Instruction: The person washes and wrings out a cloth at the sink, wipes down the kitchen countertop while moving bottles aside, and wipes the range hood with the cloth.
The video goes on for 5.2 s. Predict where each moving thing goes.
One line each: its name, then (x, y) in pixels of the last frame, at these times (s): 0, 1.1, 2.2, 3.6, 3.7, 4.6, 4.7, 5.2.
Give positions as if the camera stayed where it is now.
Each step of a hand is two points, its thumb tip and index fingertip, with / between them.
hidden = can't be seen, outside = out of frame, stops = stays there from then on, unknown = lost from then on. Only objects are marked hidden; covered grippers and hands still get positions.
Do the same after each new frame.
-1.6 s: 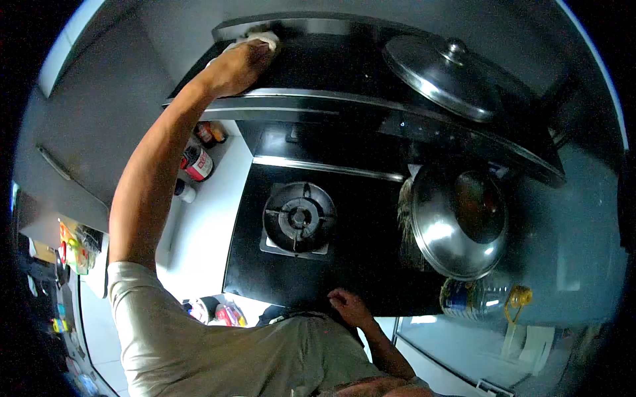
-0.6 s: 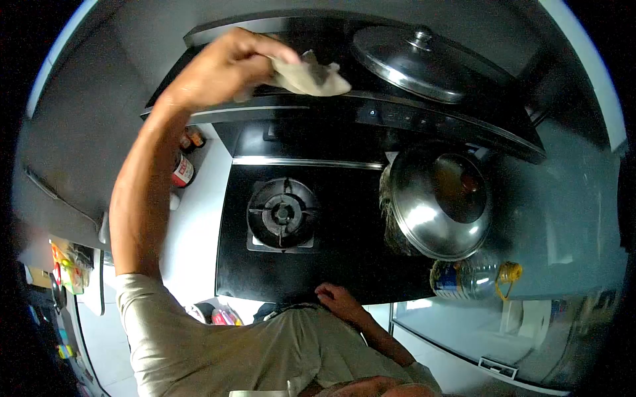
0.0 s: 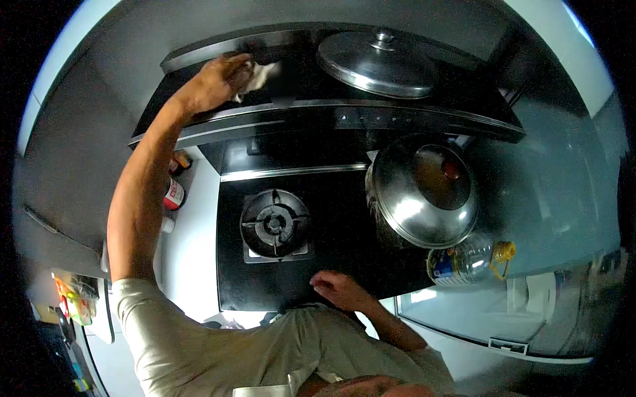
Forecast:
beige cleaning cloth: (254, 76) (268, 60) (273, 56) (157, 78) (155, 82) (453, 38) (376, 32) (389, 39)
flat steel pot lid with metal knob: (378, 64) (373, 63) (362, 57) (340, 60) (309, 55) (285, 43) stops
left hand: (241, 73)/(242, 58) (271, 54)/(275, 44) (272, 45)/(278, 37) (143, 71)/(150, 56) (140, 75)/(146, 57) outside (319, 4)/outside (308, 18)/(294, 13)
right hand: (317, 288)/(313, 282) (369, 40)/(374, 27) (362, 26)/(364, 14) (365, 42)/(374, 52) (341, 33)/(351, 51) (447, 43)/(437, 37) (389, 39)/(386, 43) (401, 45)/(392, 41)

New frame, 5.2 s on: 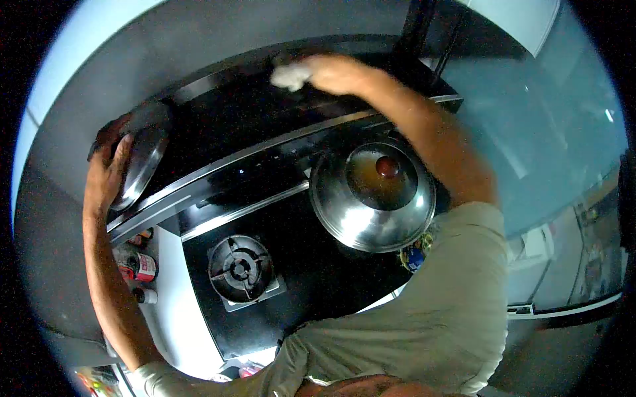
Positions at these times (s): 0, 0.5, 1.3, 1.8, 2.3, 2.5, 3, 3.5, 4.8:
beige cleaning cloth: (291, 75) (381, 58) (430, 74) (369, 81) (430, 68) (418, 63) (402, 67) (419, 57) (397, 80)
left hand: (127, 138)/(126, 124) (130, 135)/(128, 120) (131, 127)/(127, 116) (131, 130)/(126, 110) (128, 111)/(120, 91) (113, 132)/(107, 113) (109, 175)/(102, 158) (99, 169)/(102, 152) (138, 131)/(137, 117)
right hand: (309, 81)/(298, 76) (377, 57)/(375, 56) (443, 88)/(439, 81) (377, 109)/(364, 94) (437, 76)/(436, 71) (415, 63)/(416, 62) (406, 72)/(398, 63) (435, 65)/(429, 59) (400, 103)/(390, 80)

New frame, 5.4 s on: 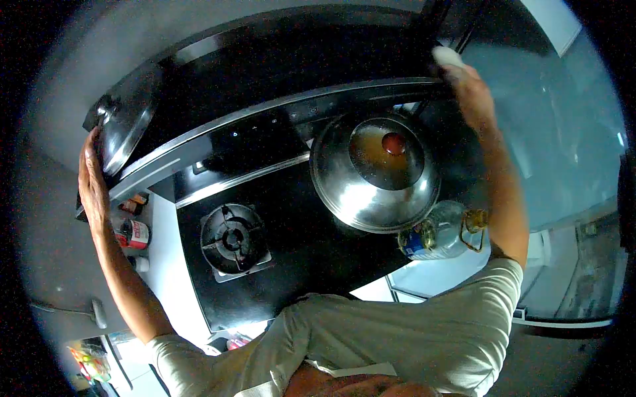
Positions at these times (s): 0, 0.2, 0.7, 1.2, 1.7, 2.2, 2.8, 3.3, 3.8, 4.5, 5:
beige cleaning cloth: (446, 59) (419, 56) (356, 43) (319, 37) (187, 88) (355, 35) (225, 58) (253, 56) (334, 36) (266, 83) (453, 68)
left hand: (87, 150)/(94, 130) (91, 142)/(97, 124) (92, 144)/(102, 127) (97, 126)/(108, 108) (91, 165)/(98, 145) (106, 138)/(116, 122) (109, 140)/(118, 123) (113, 134)/(121, 118) (109, 134)/(114, 118) (90, 152)/(96, 132) (104, 144)/(111, 124)
right hand: (443, 75)/(437, 64) (425, 77)/(418, 64) (362, 56)/(354, 49) (324, 42)/(328, 40) (201, 88)/(196, 83) (372, 50)/(363, 42) (250, 57)/(227, 60) (239, 68)/(237, 51) (339, 60)/(324, 39) (330, 96)/(319, 83) (461, 72)/(468, 67)

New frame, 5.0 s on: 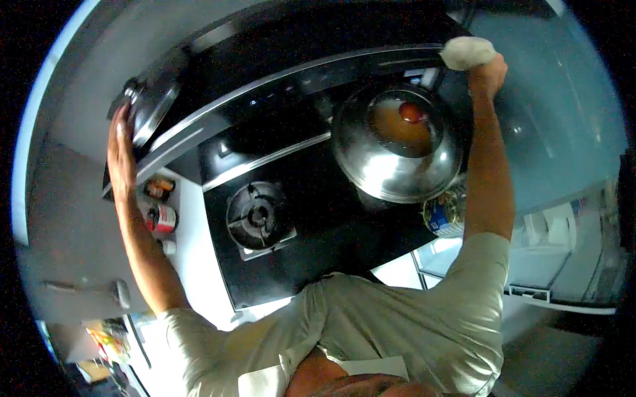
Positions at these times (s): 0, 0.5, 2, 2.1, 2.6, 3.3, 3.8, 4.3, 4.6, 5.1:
beige cleaning cloth: (467, 53) (384, 59) (442, 28) (414, 27) (449, 35) (251, 124) (135, 192) (114, 218) (175, 164) (342, 98)
left hand: (118, 122)/(125, 104) (125, 112)/(135, 91) (269, 242)/(259, 212) (266, 240)/(258, 211) (260, 249)/(251, 222) (254, 275)/(245, 251) (227, 298)/(216, 281) (217, 292)/(206, 276) (238, 274)/(229, 256) (228, 267)/(221, 251)
right hand: (474, 56)/(481, 52) (398, 75)/(409, 61) (439, 30)/(440, 22) (419, 32)/(417, 22) (448, 37)/(447, 28) (247, 132)/(244, 116) (141, 205)/(128, 201) (119, 222)/(110, 220) (193, 175)/(178, 176) (337, 105)/(330, 82)

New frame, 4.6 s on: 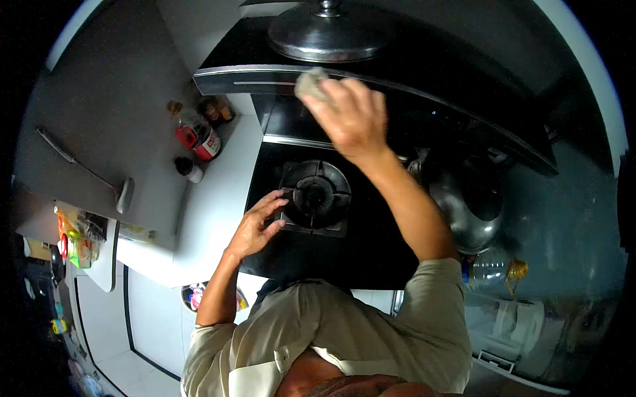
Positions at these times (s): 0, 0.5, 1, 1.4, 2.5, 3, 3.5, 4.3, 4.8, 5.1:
beige cleaning cloth: (312, 85) (472, 127) (456, 91) (539, 143) (417, 88) (418, 108) (399, 88) (312, 54) (326, 69) (261, 67)
left hand: (281, 222)/(285, 201) (277, 211)/(281, 192) (297, 26)/outside outside outside/(330, 1) (327, 3)/(330, 4) (362, 19)/(361, 2) (366, 12)/outside (345, 13)/(346, 2) (354, 19)/(354, 3)
right hand: (319, 106)/(311, 97) (461, 130)/(474, 111) (430, 98)/(438, 82) (538, 144)/(541, 133) (408, 102)/(412, 93) (421, 110)/(440, 84) (390, 99)/(401, 76) (304, 79)/(310, 58) (321, 89)/(327, 64) (249, 99)/(252, 85)

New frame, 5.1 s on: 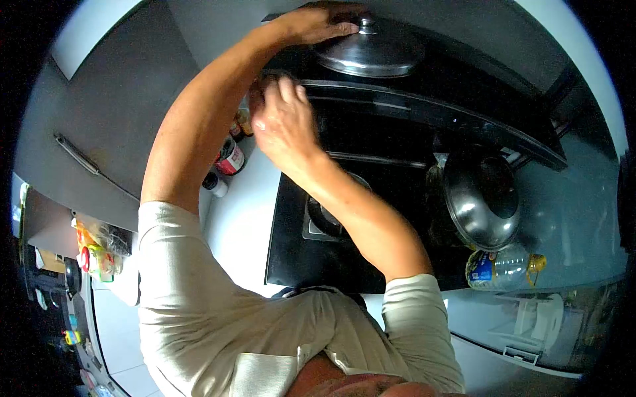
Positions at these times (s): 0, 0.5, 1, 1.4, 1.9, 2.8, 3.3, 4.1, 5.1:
beige cleaning cloth: (270, 81) (296, 74) (250, 91) (268, 84) (387, 159) (538, 143) (521, 127) (299, 112) (416, 254)
left hand: (356, 29)/(355, 12) (353, 23)/(350, 5) (353, 28)/(350, 10) (343, 23)/(348, 2) (309, 67)/(307, 35) (387, 193)/(397, 179) (339, 200)/(346, 193) (312, 202)/(318, 194) (389, 255)/(391, 249)
right hand: (261, 114)/(263, 100) (287, 110)/(283, 93) (251, 111)/(251, 100) (273, 114)/(264, 105) (427, 149)/(405, 115) (538, 142)/(553, 144) (510, 126)/(524, 122) (304, 130)/(301, 122) (435, 243)/(415, 236)

